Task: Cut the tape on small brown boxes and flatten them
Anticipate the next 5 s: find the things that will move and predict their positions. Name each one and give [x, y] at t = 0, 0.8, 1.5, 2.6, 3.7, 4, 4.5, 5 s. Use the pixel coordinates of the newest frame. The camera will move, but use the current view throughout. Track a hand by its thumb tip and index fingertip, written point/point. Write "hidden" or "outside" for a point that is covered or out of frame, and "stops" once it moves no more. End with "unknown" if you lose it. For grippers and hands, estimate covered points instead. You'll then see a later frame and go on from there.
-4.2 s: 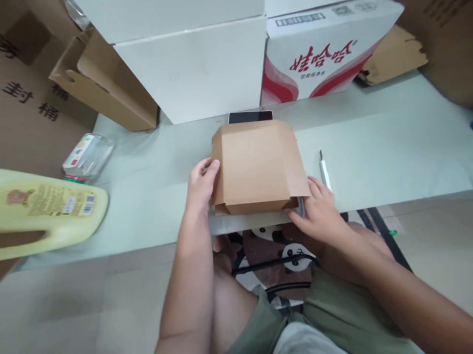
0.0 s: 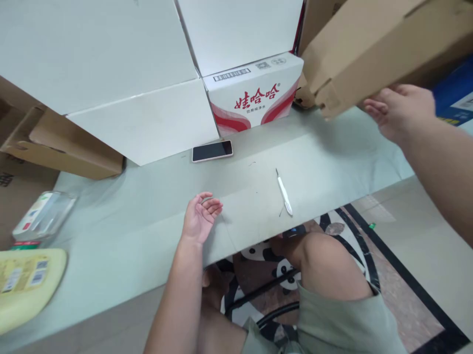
small brown cardboard box: [377, 54] [305, 85] stops
white utility knife: [284, 193] [266, 190] outside [279, 214] [283, 207] [286, 177] [294, 181] [291, 190]
small brown cardboard box: [67, 146] [67, 146] [60, 139] [218, 198] [224, 190] [229, 191] [230, 194] [225, 189]
left hand: [200, 193]/[208, 197] [154, 203]/[167, 208] [86, 241]/[100, 243] [82, 261]/[128, 216] [167, 214]/[185, 197] [180, 213]/[165, 183] [184, 209]/[191, 196] [180, 207]/[189, 193]
right hand: [375, 91]/[378, 99] [282, 198]/[275, 194] [24, 193]/[34, 190] [247, 189]/[247, 204] [259, 191]/[249, 182] [255, 188]/[266, 153] [262, 192]/[253, 181] [258, 196]/[251, 176]

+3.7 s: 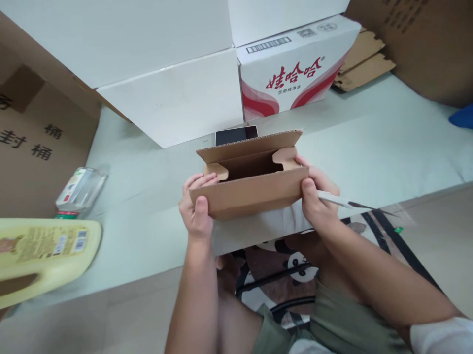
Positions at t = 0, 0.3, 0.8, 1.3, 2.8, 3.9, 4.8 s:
white utility knife: [341, 202] [340, 167] [352, 173] [351, 181] [377, 208] [369, 204] [376, 215]
small brown cardboard box: [251, 177] [254, 178] [256, 182] [251, 175] [255, 174] [258, 169] [260, 170]
left hand: [200, 196]/[217, 180] [212, 197]/[195, 164] [215, 192]/[222, 179] [212, 190]/[220, 176] [252, 195]/[254, 173] [273, 189]/[273, 170] [272, 190]/[270, 169]
right hand: [303, 180]/[289, 169] [293, 177]/[311, 137] [300, 183]/[290, 169] [298, 185]/[289, 163] [303, 215]/[277, 205] [354, 214]/[314, 201] [322, 204]/[317, 203]

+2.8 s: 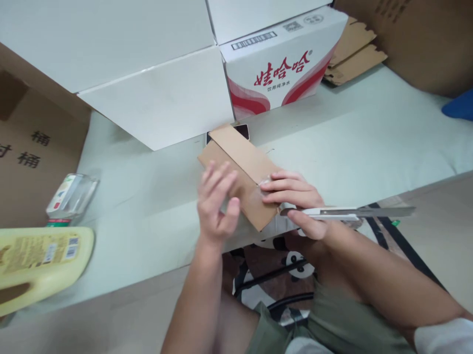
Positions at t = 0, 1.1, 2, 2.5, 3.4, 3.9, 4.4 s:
white utility knife: [347, 212] [339, 209] [347, 220] [299, 172] [294, 158] stops
small brown cardboard box: [242, 175] [261, 168] [269, 171] hidden [218, 188] [235, 196] [225, 199]
left hand: [237, 198]/[239, 175] [259, 190]/[259, 171] [257, 191]/[255, 170] [236, 205]/[235, 182] [191, 191]/[189, 189] unknown
right hand: [286, 217]/[261, 208] [332, 216]/[297, 202] [305, 205]/[299, 205] [293, 179]/[290, 159] [267, 192]/[270, 172] [302, 174]/[296, 177] [288, 179]/[289, 168]

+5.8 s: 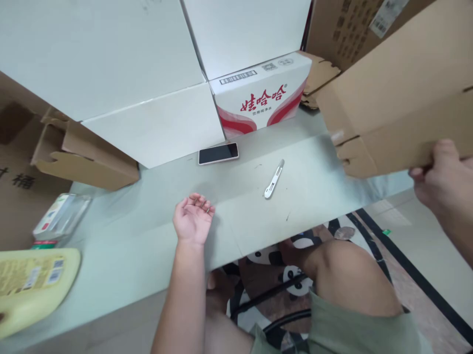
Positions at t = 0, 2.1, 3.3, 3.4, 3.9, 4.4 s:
white utility knife: [274, 179] hidden [314, 227] [318, 226] [315, 211] [309, 186]
small brown cardboard box: [399, 98] [323, 82] stops
small brown cardboard box: [87, 157] hidden [232, 188] [236, 188] stops
left hand: [187, 197]/[195, 198] [53, 275]/[66, 273] [186, 218]/[210, 201] [191, 217]/[211, 201] [197, 208]/[212, 203] [208, 202]/[181, 177]

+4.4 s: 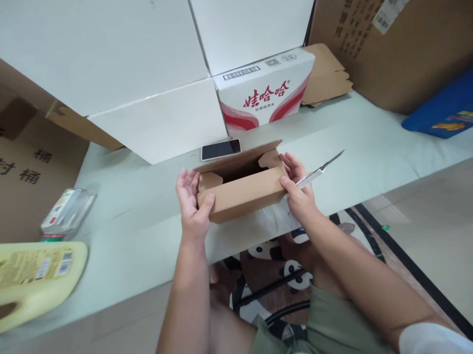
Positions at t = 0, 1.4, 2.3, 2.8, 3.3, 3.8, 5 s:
white utility knife: [314, 174] [296, 200] [330, 194] [309, 166] [277, 191] [263, 199] [286, 163]
small brown cardboard box: [240, 183] [214, 177] [251, 209] [256, 208] [252, 207] [251, 205] [234, 186]
left hand: [213, 195]/[187, 171] [186, 197]/[199, 193] [224, 196]/[223, 180] [228, 196]/[213, 180] [232, 195]/[212, 178] [234, 193]/[214, 177] [200, 195]/[193, 187]
right hand: [281, 177]/[283, 154] [266, 211]/[251, 188] [292, 213]/[280, 209] [299, 192]/[303, 164] [249, 190]/[242, 191] [245, 201]/[232, 194] [268, 211]/[260, 187]

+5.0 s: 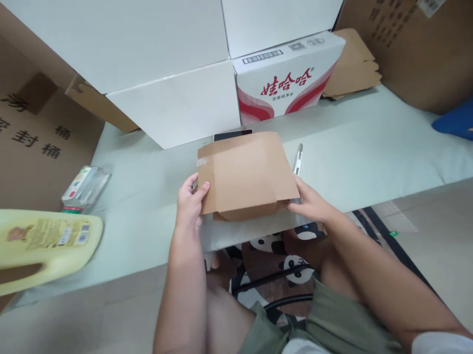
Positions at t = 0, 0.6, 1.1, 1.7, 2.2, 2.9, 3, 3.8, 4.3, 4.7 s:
white utility knife: [298, 160] [298, 160] [298, 160] [298, 160] [298, 160] [298, 160] [298, 160] [298, 160] [298, 160] [267, 162]
small brown cardboard box: [246, 175] [250, 172] [250, 198] [244, 183] [281, 231] [250, 171] [242, 166] [461, 23] [354, 54] [354, 54]
left hand: [213, 181]/[205, 173] [226, 190]/[209, 167] unknown
right hand: [279, 203]/[272, 179] [290, 177]/[289, 172] [312, 170]/[299, 173] [312, 165]/[310, 158] unknown

